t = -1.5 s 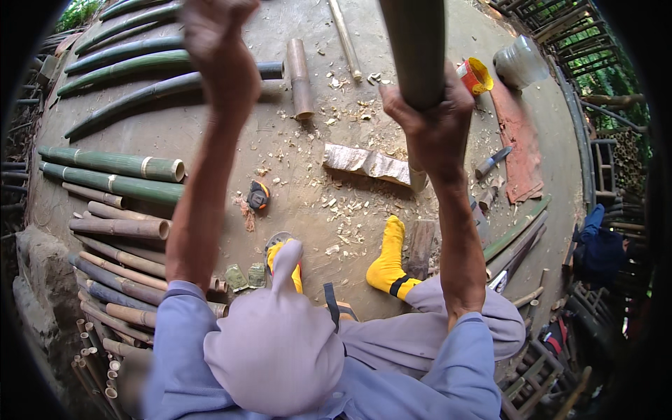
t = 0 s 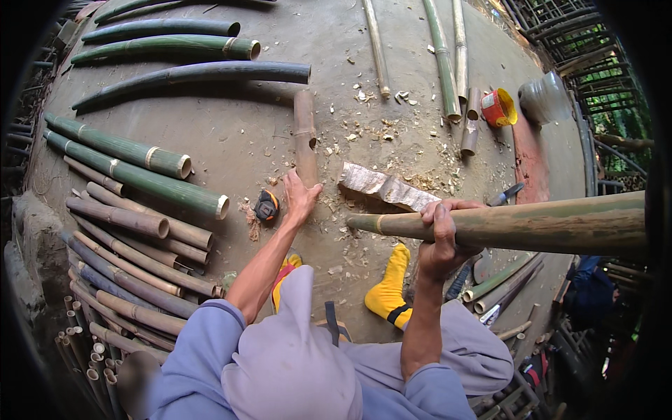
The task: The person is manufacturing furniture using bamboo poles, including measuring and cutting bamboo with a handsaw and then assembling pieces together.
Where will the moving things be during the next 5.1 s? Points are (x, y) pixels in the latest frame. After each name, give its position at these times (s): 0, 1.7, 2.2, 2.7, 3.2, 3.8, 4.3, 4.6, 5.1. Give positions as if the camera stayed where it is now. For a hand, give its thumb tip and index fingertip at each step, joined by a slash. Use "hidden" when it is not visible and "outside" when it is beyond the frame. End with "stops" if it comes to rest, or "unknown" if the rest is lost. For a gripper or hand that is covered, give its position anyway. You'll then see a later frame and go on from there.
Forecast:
long green-tan bamboo pole: (472, 227) (443, 186) (406, 175) (414, 190) (422, 182) (438, 188) (433, 203) (444, 200) (473, 240)
short brown bamboo crosspiece: (306, 136) (306, 204) (306, 204) (306, 204) (306, 204) (306, 204) (306, 204) (306, 204) (315, 218)
left hand: (323, 186)/(295, 170) (320, 240)/(297, 218) (311, 243)/(294, 223) (307, 244)/(289, 225) (306, 238)/(291, 220) (298, 235)/(285, 219) (290, 235)/(280, 219) (298, 231)/(286, 215) (319, 246)/(307, 221)
right hand: (440, 209)/(466, 199) (454, 162)/(490, 144) (372, 153)/(405, 132) (378, 170)/(431, 138) (377, 167)/(406, 157) (407, 167)/(433, 157) (392, 190)/(437, 164) (413, 184)/(440, 173) (521, 224)/(528, 220)

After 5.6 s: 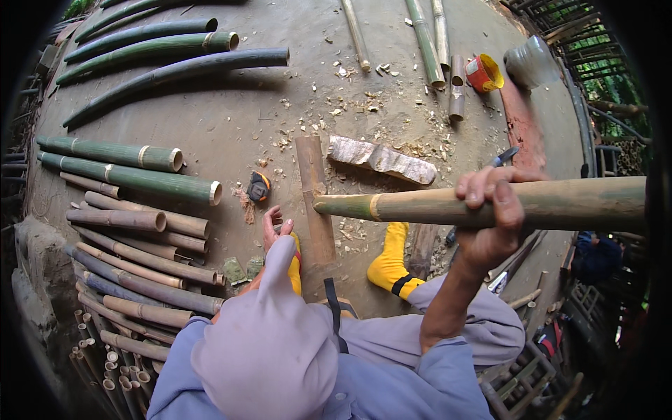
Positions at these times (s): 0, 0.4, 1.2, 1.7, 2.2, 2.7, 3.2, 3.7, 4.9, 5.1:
long green-tan bamboo pole: (472, 206) (447, 203) (429, 181) (412, 137) (324, 144) (306, 129) (328, 128) (329, 126) (340, 141) (349, 130)
short brown bamboo crosspiece: (315, 199) (299, 209) (281, 208) (236, 112) (157, 97) (169, 94) (190, 106) (191, 108) (203, 110) (206, 106)
short brown bamboo crosspiece: hidden hidden hidden (603, 181) (477, 174) (456, 156) (458, 145) (458, 142) (480, 150) (484, 147)
black and orange tape measure: (258, 187) (258, 187) (259, 231) (253, 237) stops
pale notched wooden block: (381, 160) (381, 160) (381, 160) (381, 160) (381, 160) (381, 160) (378, 159) (358, 168) (372, 175) (372, 175)
left hand: (291, 221)/(277, 207) (283, 217)/(266, 203) (274, 241)/(260, 216) (253, 152)/(236, 135) (150, 134)/(144, 125) (170, 125)/(158, 113) (193, 134)/(181, 127) (181, 125)/(182, 123) (198, 137)/(182, 129) (199, 134)/(185, 126)
right hand: (500, 185)/(525, 161) (405, 189)/(438, 167) (390, 172)/(424, 147) (448, 133)/(438, 124) (287, 123)/(283, 126) (348, 145)/(350, 137) (375, 186)/(381, 156) (377, 202)/(389, 173) (422, 165)/(436, 160) (484, 157)/(500, 150)

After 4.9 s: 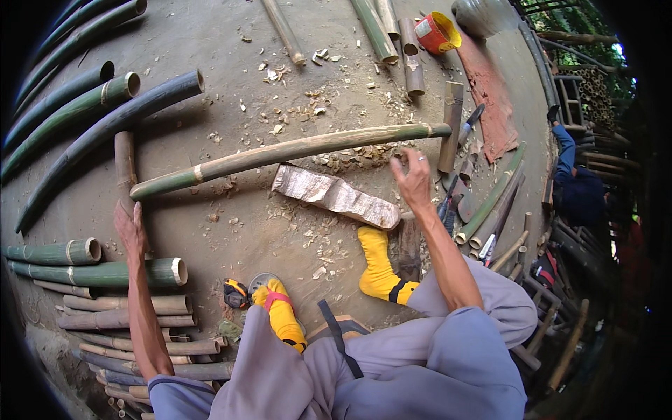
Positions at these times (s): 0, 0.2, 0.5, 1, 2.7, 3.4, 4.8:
long green-tan bamboo pole: (289, 150) (297, 150) (301, 153) (300, 149) (470, 267) (476, 271) hidden
short brown bamboo crosspiece: (127, 187) (127, 184) (119, 193) (120, 190) (430, 200) (434, 224) hidden
short brown bamboo crosspiece: (450, 128) (456, 127) (448, 125) (439, 125) hidden (489, 299) (489, 299)
left hand: (137, 204)/(119, 200) (137, 202)/(120, 196) (129, 211)/(113, 206) (133, 208)/(115, 203) (418, 244)/(407, 228) (430, 262)/(422, 233) (282, 251)/(280, 236)
right hand: (390, 162)/(403, 151) (455, 133)/(471, 122) (450, 126)/(460, 122) (436, 122)/(446, 117) (479, 288)/(494, 284) (457, 247)/(452, 248) (471, 333)/(480, 330)

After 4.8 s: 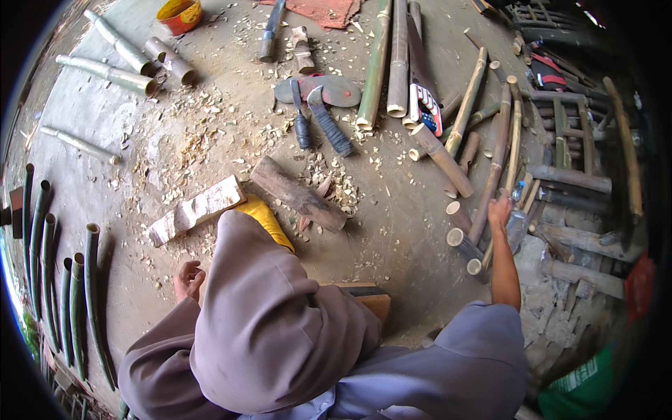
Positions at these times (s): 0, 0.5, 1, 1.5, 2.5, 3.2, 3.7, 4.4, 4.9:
left hand: (204, 274)/(199, 264) (232, 317)/(225, 308) (263, 337)/(252, 323) (222, 357)/(216, 355) (251, 393)/(247, 402) (285, 406)/(286, 415) (269, 367)/(254, 379) (250, 382)/(257, 375) (242, 389)/(243, 381)
right hand: (494, 202)/(504, 191) (451, 180)/(460, 166) (371, 151)/(370, 139) (97, 152)/(88, 148) (100, 206)/(94, 204) (107, 182)/(105, 174) (107, 185)/(104, 181) (105, 198)/(101, 192) (102, 192)/(98, 188)

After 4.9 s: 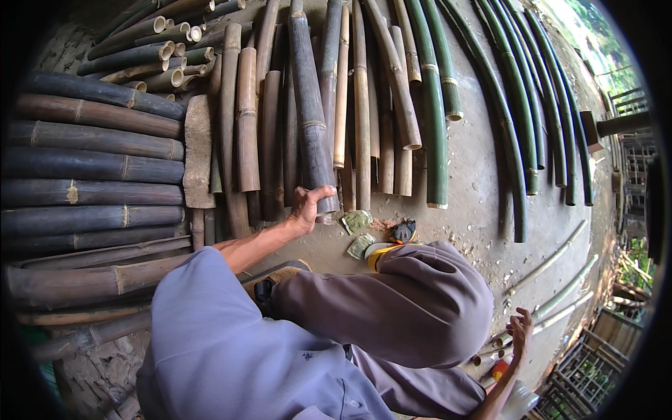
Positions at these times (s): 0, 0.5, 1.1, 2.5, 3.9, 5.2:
dark blue-grey bamboo tube: (312, 113) (244, 78) (182, 10) stops
slender light brown bamboo pole: (228, 126) (228, 126) (228, 126) (229, 129) (205, 130) (220, 122)
left hand: (330, 190)/(331, 192) (271, 137)/(270, 132) (290, 137)/(291, 127) (256, 144)/(233, 124) (196, 162)/(190, 148) (308, 145)/(309, 128)

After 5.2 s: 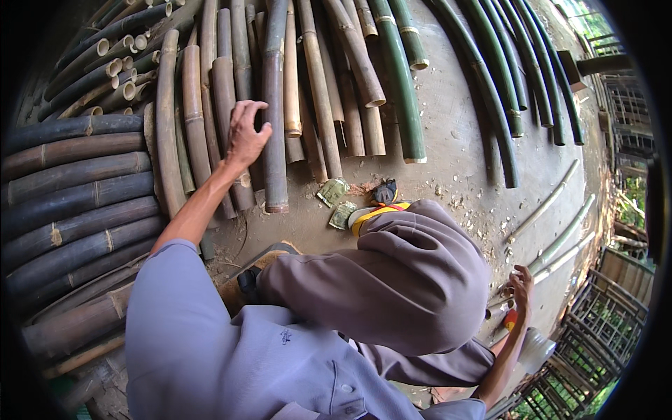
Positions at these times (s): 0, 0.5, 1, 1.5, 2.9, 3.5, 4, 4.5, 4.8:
thick purplish-brown bamboo tube: (355, 47) (350, 36) (294, 18) (239, 61) (256, 69) (256, 69) hidden hidden hidden
long dark blue-grey bamboo pole: (485, 84) (485, 84) (485, 84) (485, 84) (485, 84) (485, 84) (485, 84) (471, 91) (455, 107)
left hand: (265, 124)/(262, 107) (378, 97)/(357, 96) (308, 82)/(307, 86) (256, 129)/(251, 134) (352, 209)/(358, 198) (355, 200)/(363, 191) (408, 198)/(416, 193) (417, 193)/(420, 187) (452, 172)/(444, 171)
right hand: (512, 275)/(515, 267) (506, 279)/(510, 271) (507, 277)/(509, 269) (508, 275)/(511, 266) (504, 284)/(508, 276) (501, 286)/(505, 278) (489, 227)/(498, 221) (469, 180)/(484, 183) (446, 208)/(445, 207)

